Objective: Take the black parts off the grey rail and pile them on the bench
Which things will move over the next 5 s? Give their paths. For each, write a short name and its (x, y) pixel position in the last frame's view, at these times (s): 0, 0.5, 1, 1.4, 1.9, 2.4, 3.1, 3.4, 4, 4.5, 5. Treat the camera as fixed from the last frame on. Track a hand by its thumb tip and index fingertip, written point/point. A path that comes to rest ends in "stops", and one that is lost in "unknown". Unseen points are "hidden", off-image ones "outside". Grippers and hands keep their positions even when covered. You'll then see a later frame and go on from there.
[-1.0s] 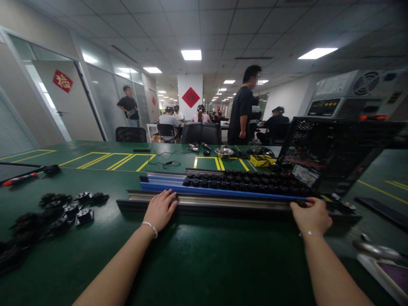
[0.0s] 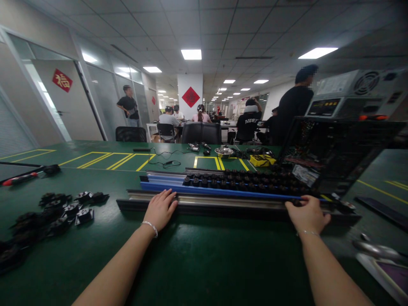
black plastic part with shiny top: (298, 203) (295, 203) (292, 202) (290, 202) (286, 203) (283, 202) (279, 202) (277, 202) (275, 202) (272, 202) (269, 202)
right hand: (289, 201)/(301, 198) (286, 202)/(298, 198) (284, 202)/(297, 197) (282, 202)/(293, 197) (278, 202)/(288, 196) (276, 202)/(285, 195) (273, 202)/(280, 195) (271, 201)/(278, 195) (269, 201)/(275, 194) (266, 202)/(272, 194) (263, 201)/(268, 195)

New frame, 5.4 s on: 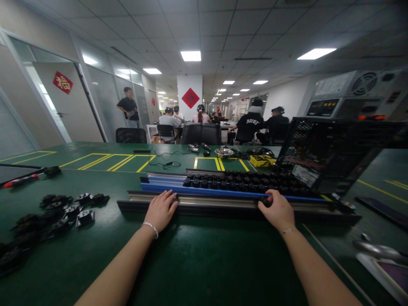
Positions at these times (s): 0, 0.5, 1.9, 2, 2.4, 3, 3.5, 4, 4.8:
black plastic part with shiny top: (267, 201) (265, 202) (263, 202) (262, 202) (260, 202) (258, 202) (256, 202) (252, 200) (250, 200)
right hand: (261, 202)/(266, 195) (259, 202)/(263, 195) (256, 201)/(261, 196) (255, 201)/(260, 195) (253, 202)/(258, 196) (252, 201)/(256, 196) (251, 202)/(253, 194) (248, 202)/(249, 194) (244, 202)/(246, 195)

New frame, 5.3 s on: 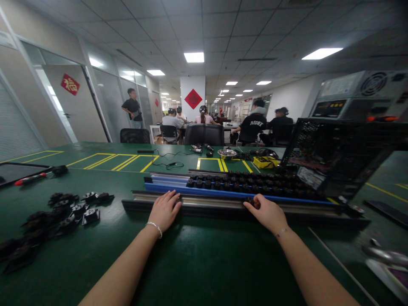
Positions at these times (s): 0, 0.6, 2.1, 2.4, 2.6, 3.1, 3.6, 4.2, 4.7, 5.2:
black plastic part with shiny top: (252, 202) (249, 203) (240, 203) (237, 203) (236, 203) (235, 203) (233, 202) (230, 202) stops
right hand: (246, 203)/(255, 207) (245, 204)/(254, 208) (240, 209)/(244, 208) (239, 210)/(242, 208) (238, 211)/(241, 207) (237, 212)/(239, 207) (236, 213)/(237, 207) (235, 214)/(236, 207) (234, 214)/(232, 205) (234, 215)/(231, 205)

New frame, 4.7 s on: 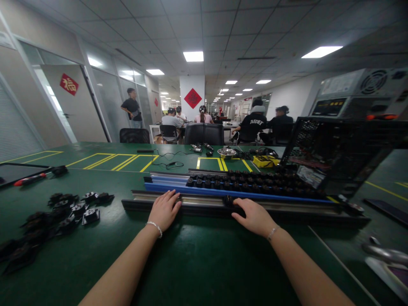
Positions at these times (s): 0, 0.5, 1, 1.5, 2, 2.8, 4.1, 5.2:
black plastic part with shiny top: (228, 201) (227, 201) (225, 201) (223, 201) (220, 201) (217, 201) (213, 200) (208, 200)
right hand: (234, 214)/(232, 205) (234, 214)/(231, 204) (233, 215)/(229, 202) (231, 216)/(227, 203) (228, 218)/(224, 203) (226, 220)/(221, 203) (220, 221)/(216, 203) (217, 221)/(212, 203)

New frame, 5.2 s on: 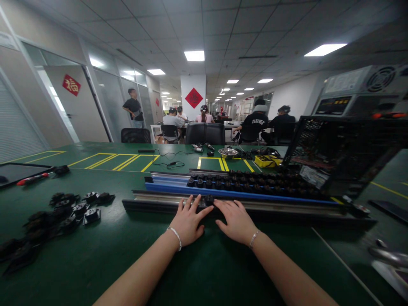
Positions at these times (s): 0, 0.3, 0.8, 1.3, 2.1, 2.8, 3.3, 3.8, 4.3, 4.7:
black plastic part with shiny top: (209, 201) (207, 200) (205, 200) (203, 200) (198, 199) (195, 199) (191, 198) (184, 197) (180, 197) (177, 197)
left hand: (201, 228)/(212, 207) (201, 228)/(212, 206) (202, 224)/(212, 201) (200, 221)/(210, 201) (199, 218)/(203, 201) (199, 217)/(202, 200) (198, 215)/(198, 200) (193, 212)/(191, 199) (189, 209)/(186, 198) (188, 206)/(184, 199)

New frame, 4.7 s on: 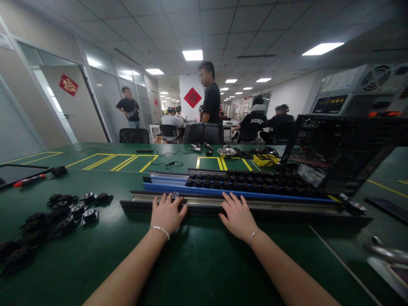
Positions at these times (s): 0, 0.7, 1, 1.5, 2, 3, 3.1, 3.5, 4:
black plastic part with shiny top: (175, 196) (170, 197) (167, 196) (162, 196) (159, 195) (150, 194) (149, 194) (143, 194) (138, 194)
left hand: (186, 206)/(182, 198) (179, 200)/(176, 200) (176, 199)/(174, 201) (171, 198)/(168, 205) (167, 197)/(165, 204) (159, 195)/(157, 204) (158, 195)/(155, 204) (153, 194)/(149, 204) (147, 194)/(145, 204)

